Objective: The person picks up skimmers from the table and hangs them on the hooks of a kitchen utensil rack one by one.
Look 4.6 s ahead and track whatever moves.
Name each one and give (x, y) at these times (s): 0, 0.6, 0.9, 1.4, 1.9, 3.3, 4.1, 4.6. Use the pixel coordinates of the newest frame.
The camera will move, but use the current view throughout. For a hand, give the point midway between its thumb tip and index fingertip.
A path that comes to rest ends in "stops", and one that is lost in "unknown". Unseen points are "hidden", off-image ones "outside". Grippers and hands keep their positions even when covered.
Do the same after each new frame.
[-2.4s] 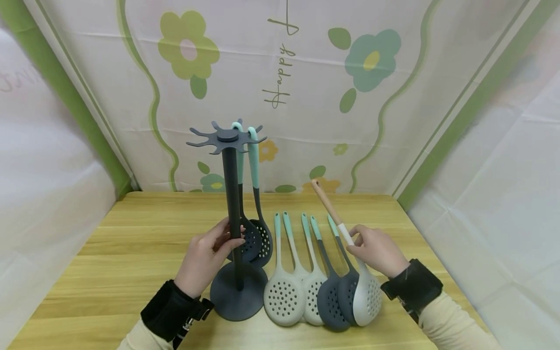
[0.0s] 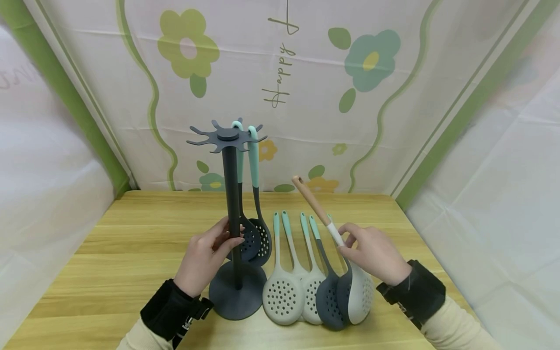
white skimmer with wooden handle: (345, 253) (341, 252) (339, 252) (336, 253) (333, 254) (331, 251) (326, 246) (324, 242)
right hand: (340, 245) (336, 245) (334, 248) (331, 249) (329, 251) (326, 250) (322, 248) (320, 245)

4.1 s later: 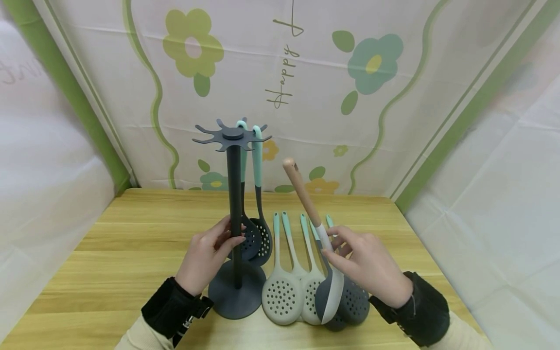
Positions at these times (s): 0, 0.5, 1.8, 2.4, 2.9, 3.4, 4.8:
white skimmer with wooden handle: (327, 247) (325, 242) (321, 238) (318, 233) (317, 228) (315, 223) (305, 225)
right hand: (323, 249) (321, 245) (317, 237) (313, 232) (313, 230) (311, 227) (300, 227)

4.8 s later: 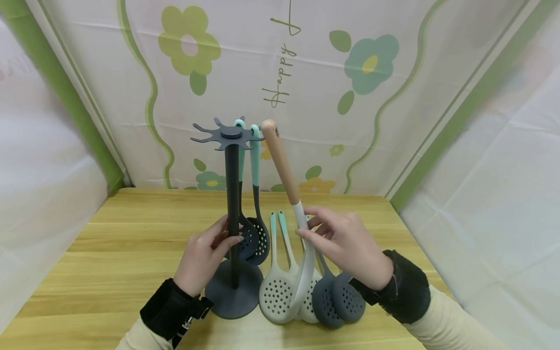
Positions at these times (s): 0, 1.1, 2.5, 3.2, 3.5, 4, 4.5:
white skimmer with wooden handle: (303, 224) (292, 224) (274, 219) (268, 216) stops
right hand: (298, 226) (287, 230) (266, 226) (263, 222) (264, 222) (273, 226) (283, 228)

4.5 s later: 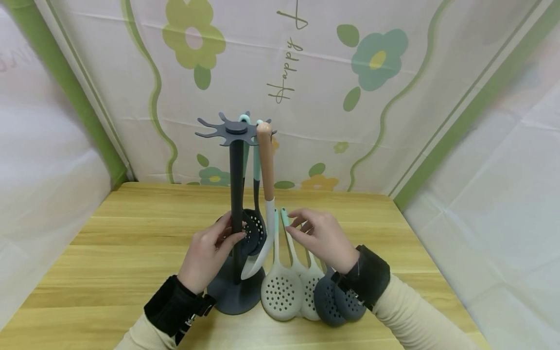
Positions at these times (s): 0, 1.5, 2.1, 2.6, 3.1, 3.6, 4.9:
dark gray skimmer with mint handle: (350, 303) (350, 303) (350, 303) (350, 303) (350, 303) (350, 303) (346, 259)
right hand: (286, 226) (309, 237) (315, 242) (325, 246) (335, 249) (341, 251) (344, 262)

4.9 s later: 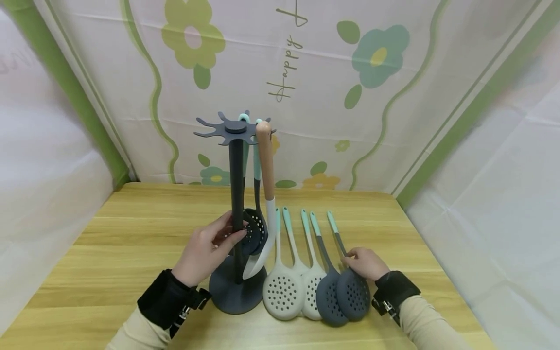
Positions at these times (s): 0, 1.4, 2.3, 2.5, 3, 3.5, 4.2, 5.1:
dark gray skimmer with mint handle: (347, 259) (345, 257) (347, 248) (347, 246) (346, 245) (347, 243) (345, 239) (345, 238)
left hand: (243, 227) (245, 219) (244, 223) (244, 223) (247, 222) (249, 222) (253, 221) (252, 217)
right hand: (346, 261) (345, 257) (347, 249) (346, 248) (345, 245) (345, 244) (341, 239) (339, 238)

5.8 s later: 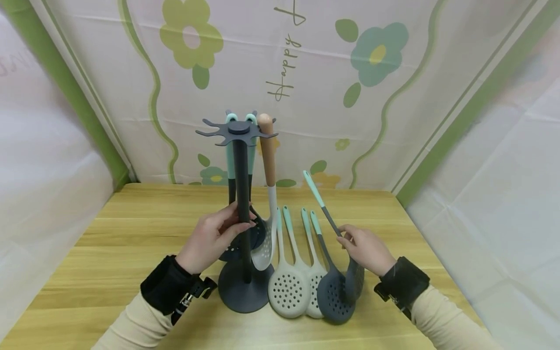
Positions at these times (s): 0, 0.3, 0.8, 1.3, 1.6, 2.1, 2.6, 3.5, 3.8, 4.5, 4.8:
dark gray skimmer with mint handle: (340, 235) (340, 235) (339, 234) (338, 234) (338, 233) (337, 231) (336, 227) (329, 224) (324, 221) (323, 217) (322, 214)
right hand: (339, 238) (338, 238) (338, 238) (337, 238) (337, 237) (337, 235) (336, 231) (328, 233) (324, 233) (323, 232) (320, 228)

